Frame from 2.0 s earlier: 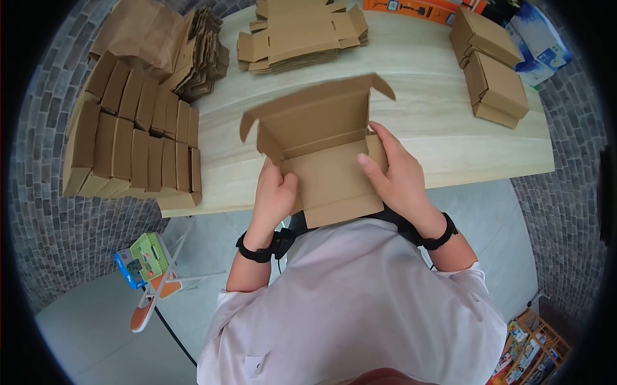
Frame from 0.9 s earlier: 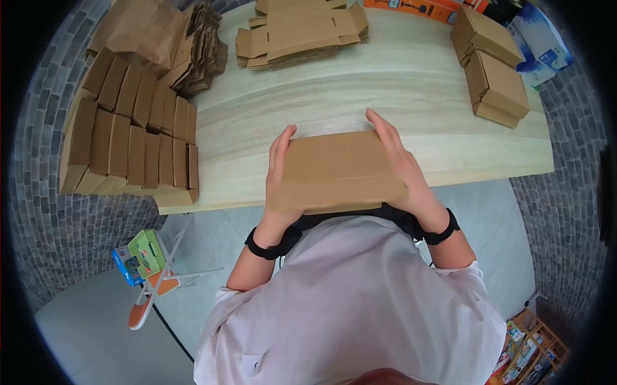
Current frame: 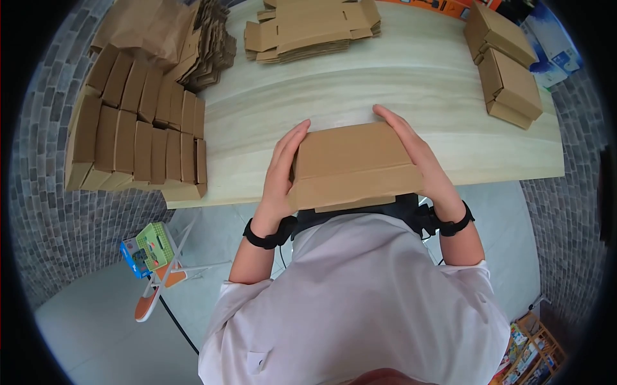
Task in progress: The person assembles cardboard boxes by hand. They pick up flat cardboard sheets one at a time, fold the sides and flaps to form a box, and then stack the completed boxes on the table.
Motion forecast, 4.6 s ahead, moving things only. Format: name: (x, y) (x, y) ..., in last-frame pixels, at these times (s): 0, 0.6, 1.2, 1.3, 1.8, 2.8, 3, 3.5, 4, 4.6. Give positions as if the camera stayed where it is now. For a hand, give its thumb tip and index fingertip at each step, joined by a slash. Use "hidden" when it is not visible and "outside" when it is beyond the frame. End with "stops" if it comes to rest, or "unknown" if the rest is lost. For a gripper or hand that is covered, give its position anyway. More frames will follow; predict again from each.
brown cardboard mailer box: (354, 164) (354, 170) (351, 169) (352, 157) (342, 136) (339, 134) (340, 136) (338, 137) (341, 152) (376, 124)
left hand: (309, 170)/(305, 127) (329, 189)/(322, 144) (312, 185)/(315, 165) (315, 161)/(315, 142) (280, 134)/(293, 93) (289, 144)/(297, 116) (300, 153)/(306, 127) (302, 157)/(296, 126) (280, 172)/(283, 152) (322, 171)/(315, 137)
right hand: (389, 153)/(380, 109) (386, 172)/(377, 128) (394, 191)/(383, 163) (393, 159)/(383, 134) (405, 125)/(386, 94) (398, 123)/(379, 109) (400, 128)/(380, 116) (391, 142)/(383, 121) (403, 157)/(398, 135) (422, 162)/(428, 124)

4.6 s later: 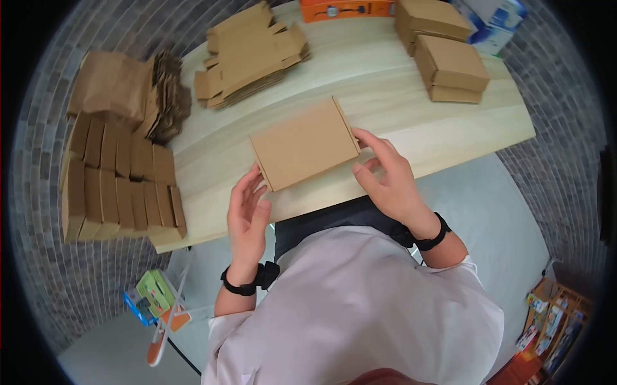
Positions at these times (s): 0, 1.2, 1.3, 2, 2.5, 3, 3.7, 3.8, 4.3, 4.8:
brown cardboard mailer box: (305, 144) (459, 52) (456, 51) (451, 46) stops
brown cardboard mailer box: (250, 54) (250, 54) (250, 54) (250, 54) (248, 55) (247, 52) (258, 87) (268, 110) (286, 154) (292, 151)
left hand: (267, 197)/(258, 168) (446, 95)/(426, 66) (445, 96)/(424, 67) (260, 76)/(249, 56) (214, 91)/(196, 79) (205, 95)/(189, 86) (200, 146)/(200, 134) (211, 169)/(209, 155) (236, 198)/(225, 181) (231, 191)/(235, 155)
right hand: (360, 167)/(357, 130) (497, 68)/(481, 66) (494, 69)/(480, 68) (424, 76)/(415, 53) (294, 51)/(298, 35) (287, 29)/(295, 31) (318, 69)/(312, 72) (336, 104)/(329, 106) (358, 162)/(352, 151) (355, 154)/(338, 133)

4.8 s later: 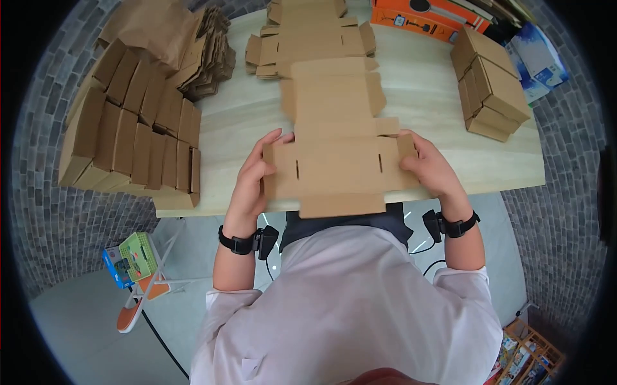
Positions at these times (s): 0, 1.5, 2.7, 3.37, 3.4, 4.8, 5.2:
brown cardboard mailer box: (336, 142) (336, 164) (352, 190) (347, 182) (346, 182) (341, 171) (341, 149)
left hand: (272, 167)/(281, 131) (297, 162)/(301, 145) (316, 184)/(324, 163) (306, 172)/(320, 140) (306, 171)/(320, 142) (313, 178)/(305, 148) (300, 132)/(291, 109)
right hand: (401, 161)/(387, 138) (367, 167)/(380, 136) (389, 183)/(390, 149) (385, 173)/(384, 131) (386, 172)/(384, 132) (381, 184)/(384, 159) (373, 161)/(397, 113)

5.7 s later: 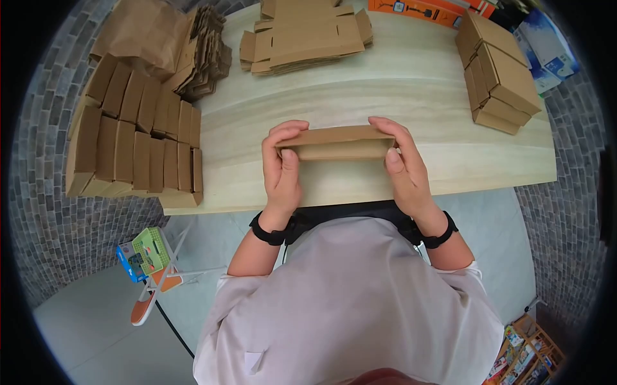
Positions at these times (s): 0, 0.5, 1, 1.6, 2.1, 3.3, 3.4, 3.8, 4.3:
left hand: (290, 150)/(292, 124) (290, 156)/(298, 129) (298, 182)/(278, 137) (292, 159)/(295, 137) (292, 166)/(296, 139) (314, 183)/(295, 156) (315, 183)/(295, 156) (315, 184)/(290, 153) (320, 189)/(305, 161)
right hand: (390, 151)/(377, 125) (387, 150)/(381, 126) (383, 167)/(390, 122) (378, 154)/(377, 132) (383, 149)/(377, 130) (375, 176)/(385, 141) (375, 177)/(386, 141) stops

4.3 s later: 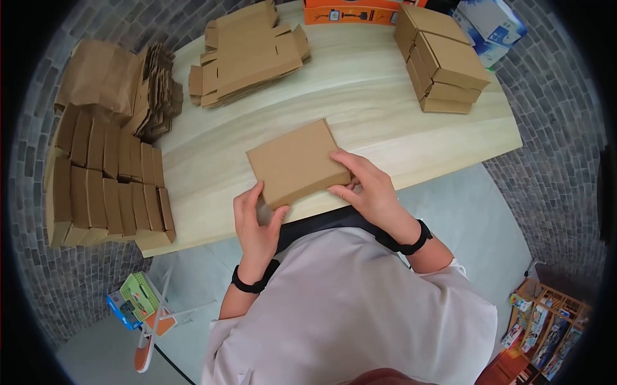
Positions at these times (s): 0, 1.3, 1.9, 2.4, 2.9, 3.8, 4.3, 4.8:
brown cardboard mailer box: (298, 163) (420, 146) (459, 132) (496, 141) (477, 24) (468, 48) (466, 54) (467, 56)
left hand: (282, 207)/(262, 183) (378, 178)/(388, 155) (435, 170)/(442, 144) (455, 189)/(474, 159) (458, 57)/(451, 18) (445, 78)/(444, 45) (441, 79)/(438, 48) (439, 79)/(436, 47)
right hand: (334, 188)/(336, 150) (442, 170)/(450, 151) (473, 157)/(480, 142) (503, 173)/(514, 161) (503, 60)/(508, 41) (493, 77)/(496, 58) (489, 84)/(492, 63) (495, 91)/(498, 65)

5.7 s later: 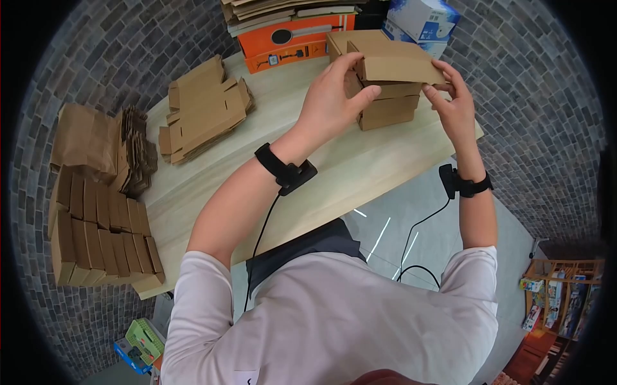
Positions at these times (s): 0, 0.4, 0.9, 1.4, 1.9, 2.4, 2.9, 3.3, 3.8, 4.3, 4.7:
flat die-cut cardboard sheet: (204, 107) (204, 107) (204, 107) (204, 107) (204, 107) (204, 107) (202, 110) (201, 111) (202, 111) (202, 112) (197, 124)
left hand: (376, 92)/(360, 56) (373, 81)/(362, 51) (365, 79)/(360, 53) (362, 95)/(360, 66) (362, 103)/(360, 75) (280, 127)/(275, 100) (170, 149)/(156, 140) (172, 150)/(159, 141) (169, 143)/(162, 139) (156, 139)/(157, 140) (149, 158)/(146, 148)
right hand: (426, 86)/(433, 62) (438, 79)/(441, 62) (439, 85)/(444, 66) (424, 82)/(427, 65) (428, 90)/(432, 69) (400, 128)/(398, 100) (250, 102)/(250, 85) (241, 108)/(242, 90) (239, 99)/(246, 93) (244, 94)/(248, 87) (244, 96)/(247, 83)

